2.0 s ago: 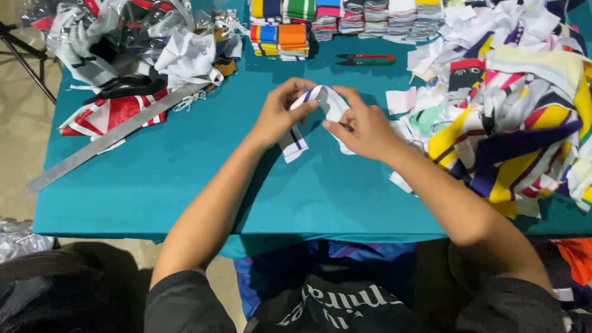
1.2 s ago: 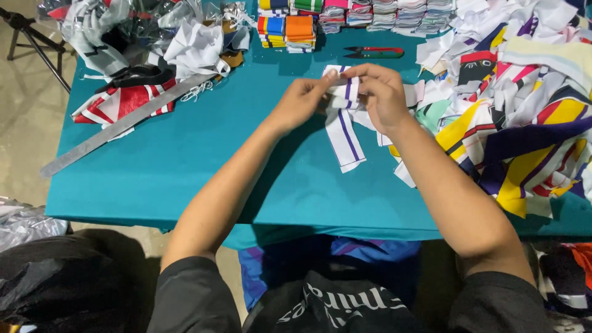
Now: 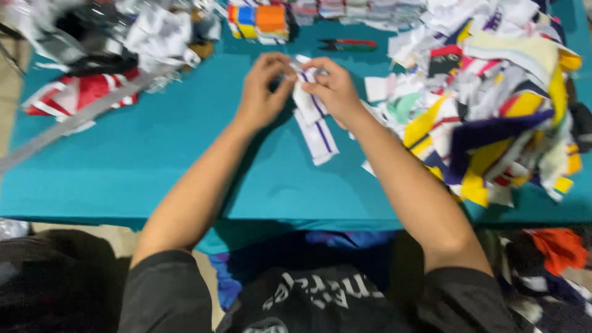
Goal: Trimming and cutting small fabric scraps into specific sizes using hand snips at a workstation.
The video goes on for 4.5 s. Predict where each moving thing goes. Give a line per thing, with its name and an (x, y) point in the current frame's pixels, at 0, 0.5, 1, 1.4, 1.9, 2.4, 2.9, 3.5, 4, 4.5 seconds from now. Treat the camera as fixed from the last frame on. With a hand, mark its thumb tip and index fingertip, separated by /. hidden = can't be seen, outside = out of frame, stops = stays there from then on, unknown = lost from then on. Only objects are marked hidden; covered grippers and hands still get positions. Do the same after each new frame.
white fabric strip with purple stripe: (312, 109) (311, 110) (309, 109) (315, 104) (305, 90) (304, 91) (310, 115) (302, 149) (315, 138) (285, 107)
left hand: (294, 74)/(293, 76) (300, 83)/(296, 77) (301, 86)/(300, 79) (299, 77)/(305, 82) (278, 57)/(292, 49) (267, 60)/(276, 50) (308, 99)/(292, 114) (292, 123)/(294, 116) (321, 133)/(318, 126) (298, 91)/(294, 90)
right hand: (304, 85)/(303, 67) (307, 95)/(306, 78) (306, 94)/(306, 85) (327, 93)/(335, 69) (312, 99)/(307, 97) (312, 101)/(303, 91) (311, 123)/(304, 124) (333, 123)/(316, 108) (327, 91)/(322, 81) (304, 87)/(311, 65)

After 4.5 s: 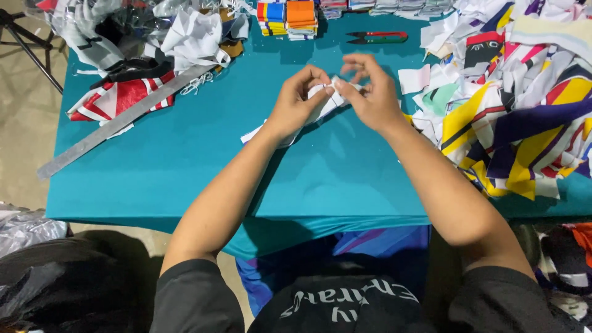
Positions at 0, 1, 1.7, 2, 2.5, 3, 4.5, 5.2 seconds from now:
white fabric strip with purple stripe: (319, 104) (322, 93) (330, 90) (319, 96) (313, 105) (310, 104) (324, 94) (323, 101)
red and green thread snips: (378, 38) (378, 38) (372, 42) (367, 57) (351, 86) (343, 89) (365, 77) (358, 83)
left hand: (333, 87)/(329, 86) (321, 76)/(320, 90) (325, 83)/(321, 81) (316, 81)/(322, 90) (322, 96)/(330, 82) (325, 90)/(324, 70) (342, 104)/(331, 90) (337, 98)/(335, 108)
right hand: (337, 83)/(343, 61) (344, 91)/(351, 92) (372, 44)/(377, 31) (362, 61)/(355, 55) (348, 65)/(352, 105) (342, 84)/(341, 104) (346, 83)/(341, 83) (339, 93)/(338, 96)

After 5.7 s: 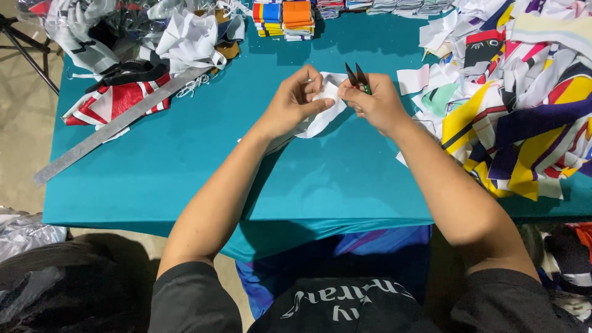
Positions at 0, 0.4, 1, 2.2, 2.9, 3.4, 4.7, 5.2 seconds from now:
white fabric strip with purple stripe: (324, 109) (322, 102) (312, 102) (316, 101) (318, 102) (318, 103) stops
red and green thread snips: (359, 81) (358, 83) (349, 101) (348, 105) stops
left hand: (331, 102)/(322, 92) (324, 94)/(331, 84) (321, 88)/(325, 73) (322, 94)/(325, 73) (329, 95)/(330, 72) (329, 96)/(329, 71) (331, 104)/(332, 74) (332, 105)/(334, 73)
right hand: (341, 91)/(339, 94) (355, 71)/(341, 86) (342, 87)/(336, 98) (336, 88)/(332, 97) stops

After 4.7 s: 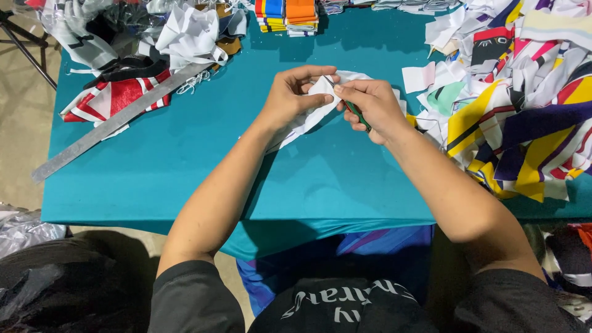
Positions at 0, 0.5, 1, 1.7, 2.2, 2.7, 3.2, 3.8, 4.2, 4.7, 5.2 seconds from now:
red and green thread snips: (351, 105) (351, 106) (350, 105) (350, 104) (349, 104) (364, 92) (359, 73) (347, 70) (346, 68) (345, 68) (348, 77)
left hand: (334, 101)/(335, 71) (335, 102)/(337, 70) (335, 104)/(335, 71) (332, 102)/(335, 70) (335, 105)/(339, 73) (329, 95)/(327, 53) (299, 57)/(332, 58) (298, 55)/(350, 81) (299, 57)/(346, 83) (299, 57)/(348, 89) (294, 53)/(350, 74)
right hand: (338, 89)/(332, 95) (338, 87)/(331, 95) (336, 87)/(332, 97) (337, 87)/(333, 95) (335, 87)/(336, 99) (356, 70)/(345, 81) (353, 77)/(356, 55) (334, 86)/(332, 75) (334, 85)/(332, 78) (332, 83)/(334, 77) (361, 63)/(352, 65)

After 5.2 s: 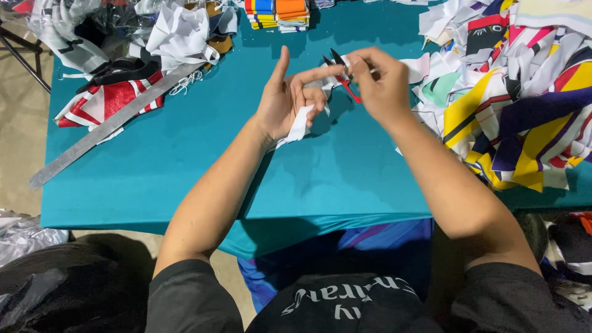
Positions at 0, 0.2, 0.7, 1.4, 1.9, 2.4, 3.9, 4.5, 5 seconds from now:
white fabric strip with purple stripe: (316, 97) (319, 97) (312, 105) (320, 97) (320, 97) (319, 96) (379, 76) (303, 112) (306, 108)
red and green thread snips: (342, 74) (346, 76) (359, 62) (380, 21) stops
left hand: (285, 51)/(344, 71) (314, 73)/(331, 69) (317, 79)/(333, 70) (270, 50)/(345, 78) (275, 51)/(345, 84) (278, 51)/(349, 80) (338, 89)/(345, 51) (277, 157)/(287, 149) (263, 153)/(281, 145)
right hand: (355, 59)/(346, 62) (349, 85)/(363, 67) (368, 70)/(374, 63) (329, 85)/(323, 72) (333, 80)/(326, 76) (331, 92)/(324, 77) (329, 93)/(334, 103) (270, 41)/(276, 62) (328, 115)/(327, 113)

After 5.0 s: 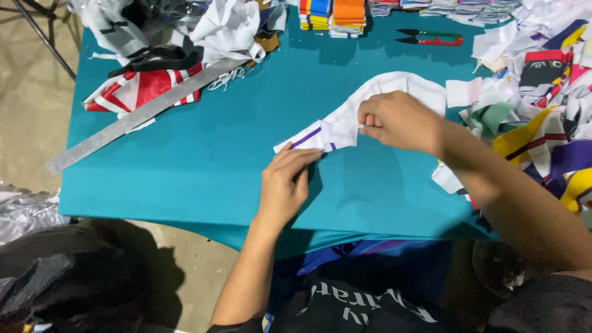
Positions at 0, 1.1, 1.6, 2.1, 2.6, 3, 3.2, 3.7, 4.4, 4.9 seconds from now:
white fabric strip with purple stripe: (347, 120) (330, 128) (345, 122) (346, 120) (327, 127) (344, 114) (351, 110) (348, 119) (387, 128) (317, 148)
left hand: (300, 163)/(321, 156) (315, 163)/(303, 173) (362, 97)/(350, 103) (360, 101)/(353, 116) (354, 97)/(349, 113) (356, 96)/(361, 103) (357, 95)/(363, 102) (272, 93)/(283, 88) (319, 163)/(328, 131) (392, 150)/(401, 115)
right hand: (367, 129)/(365, 127) (323, 82)/(318, 71) (370, 93)/(372, 90) (377, 104)/(371, 99) (306, 11)/(307, 10) (389, 91)/(390, 75) (401, 94)/(410, 68) (421, 88)/(424, 84) (520, 82)/(530, 67) (407, 136)/(403, 112)

